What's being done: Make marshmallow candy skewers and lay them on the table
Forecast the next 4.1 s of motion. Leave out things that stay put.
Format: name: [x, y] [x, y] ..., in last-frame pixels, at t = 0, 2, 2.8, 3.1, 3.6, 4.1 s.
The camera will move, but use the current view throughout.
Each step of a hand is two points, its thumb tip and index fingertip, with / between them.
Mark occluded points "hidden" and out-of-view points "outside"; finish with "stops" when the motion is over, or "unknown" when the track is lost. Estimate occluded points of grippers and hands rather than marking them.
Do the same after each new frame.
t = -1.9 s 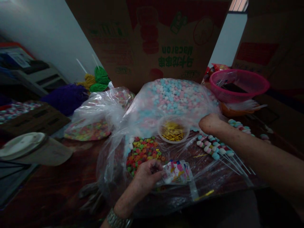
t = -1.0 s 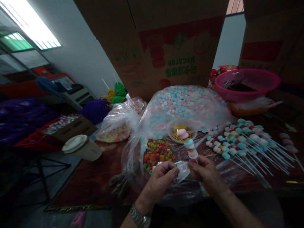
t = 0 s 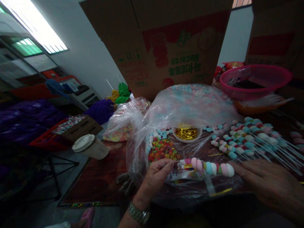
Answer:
pastel marshmallow skewer with pink tip: [210, 168] [187, 184] [183, 180] [183, 180] [185, 188] [187, 181]
printed clear candy wrapper: [186, 165] [189, 183] [184, 180] [184, 179] [185, 188] [187, 181]
left hand: [174, 163]/[178, 167] [194, 199]/[192, 180] [184, 183]/[181, 176] [180, 175]/[181, 174] [195, 214]/[192, 196] [194, 186]/[182, 177]
right hand: [250, 174]/[229, 167] [215, 178]/[220, 188] [212, 182]/[217, 193] [211, 189]/[218, 203] [217, 183]/[215, 191] [220, 186]/[223, 196]

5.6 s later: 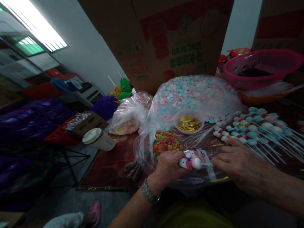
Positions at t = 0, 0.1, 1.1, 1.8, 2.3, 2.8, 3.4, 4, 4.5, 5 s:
pastel marshmallow skewer with pink tip: [186, 163] [187, 163] [193, 170] [193, 178] [195, 173] [198, 178] [192, 168] [188, 155] [174, 154] [169, 146]
printed clear candy wrapper: [186, 163] [187, 163] [193, 170] [193, 178] [195, 173] [198, 178] [192, 168] [188, 155] [172, 153] [169, 146]
left hand: [192, 170]/[185, 162] [193, 170]/[185, 162] [195, 192]/[198, 179] [202, 200]/[202, 191] [207, 188]/[204, 177] [214, 208]/[208, 191] [203, 177]/[193, 168] [193, 162]/[180, 142] [177, 138]/[176, 146] [174, 142]/[181, 153]
right hand: [223, 164]/[217, 170] [221, 165]/[216, 170] [221, 154]/[215, 158] [224, 165]/[216, 170] [228, 167]/[222, 175] [224, 167]/[219, 174] [224, 168]/[218, 174] [215, 165]/[213, 173] [190, 173]/[189, 184] [187, 167]/[186, 174]

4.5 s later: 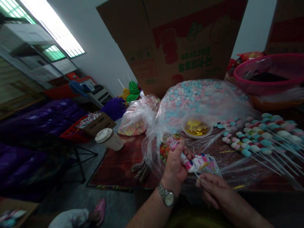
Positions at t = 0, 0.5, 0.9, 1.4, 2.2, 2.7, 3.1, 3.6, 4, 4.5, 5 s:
pastel marshmallow skewer with pink tip: [183, 157] [178, 148] [182, 146] [191, 165] [182, 196] [186, 171] [168, 171] [174, 173] [173, 177] [174, 171] [175, 169]
printed clear candy wrapper: [182, 156] [178, 148] [183, 147] [195, 163] [182, 196] [189, 166] [168, 171] [174, 174] [173, 178] [174, 172] [175, 169]
gold twist tie: hidden hidden hidden hidden hidden hidden hidden hidden hidden [193, 123] [189, 156]
left hand: [187, 141]/[185, 149] [183, 145]/[190, 157] [198, 167]/[201, 167] [196, 169]/[198, 172] [193, 169]/[189, 173] [187, 174]/[191, 176] [172, 157]/[172, 160] [177, 156]/[176, 161] [176, 160]/[176, 165] [177, 155]/[176, 159] [176, 152]/[176, 154]
right hand: [199, 178]/[198, 189] [196, 172]/[195, 179] [200, 162]/[198, 169] [205, 161]/[206, 167] [198, 178]/[186, 175] [193, 160]/[198, 173] [187, 128]/[189, 126] [197, 125]/[195, 126] [190, 130]/[191, 129] [191, 126]/[190, 128] [191, 156]/[191, 159]

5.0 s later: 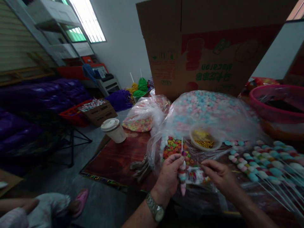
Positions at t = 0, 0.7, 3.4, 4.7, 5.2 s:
pastel marshmallow skewer with pink tip: [182, 177] [188, 186] hidden hidden hidden
printed clear candy wrapper: [182, 177] [188, 186] hidden hidden hidden
printed clear candy wrapper: hidden hidden [202, 173] [208, 160] [216, 162]
left hand: [186, 159]/[184, 161] [196, 174]/[197, 172] [201, 188]/[200, 166] [204, 162]/[204, 150] [215, 158]/[213, 163]
right hand: [201, 167]/[198, 170] [196, 170]/[202, 148] [272, 209]/[270, 203] [218, 158]/[216, 161] [233, 155]/[233, 168]

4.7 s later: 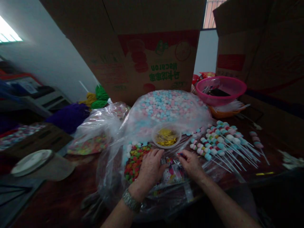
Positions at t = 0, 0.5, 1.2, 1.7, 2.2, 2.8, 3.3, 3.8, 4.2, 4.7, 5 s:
pastel marshmallow skewer with white tip: hidden hidden [201, 153] [215, 142] [199, 140] [196, 168] [188, 181] [178, 191] [177, 185] [164, 191] [161, 191]
printed clear candy wrapper: [170, 161] [176, 161] [175, 161] [177, 168] [168, 166] [170, 171] [175, 181] [180, 190] [179, 182] [169, 189] [165, 185]
left hand: [166, 166]/[165, 153] [172, 160]/[172, 164] [160, 168]/[166, 166] [162, 173]/[165, 178] [154, 179]/[159, 178] [154, 177]/[158, 179] [167, 182]/[168, 178] [195, 214]/[185, 196] [189, 209]/[189, 174] [172, 204]/[170, 197] [169, 190]/[169, 197]
right hand: [177, 156]/[176, 160] [187, 150]/[190, 161] [225, 162]/[215, 156] [193, 167]/[189, 160] [199, 162]/[200, 163] [225, 175]/[215, 168] [218, 182]/[209, 180] [190, 192]/[192, 200] [184, 191]/[187, 200] [182, 183]/[191, 194] [170, 183]/[168, 182]

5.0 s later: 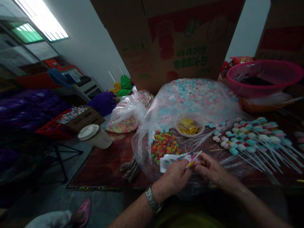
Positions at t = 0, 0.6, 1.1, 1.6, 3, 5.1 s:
pastel marshmallow skewer with white tip: [185, 168] [186, 180] [172, 163] [165, 168] [172, 175] hidden
printed clear candy wrapper: [189, 165] [187, 179] [172, 164] [165, 168] [172, 175] hidden
left hand: [193, 169]/[192, 175] [196, 191]/[189, 193] [177, 163]/[180, 169] [170, 156]/[171, 162] [178, 162]/[180, 169] [187, 170]/[185, 155]
right hand: [195, 163]/[191, 163] [196, 181]/[190, 182] [189, 137]/[192, 144] unknown

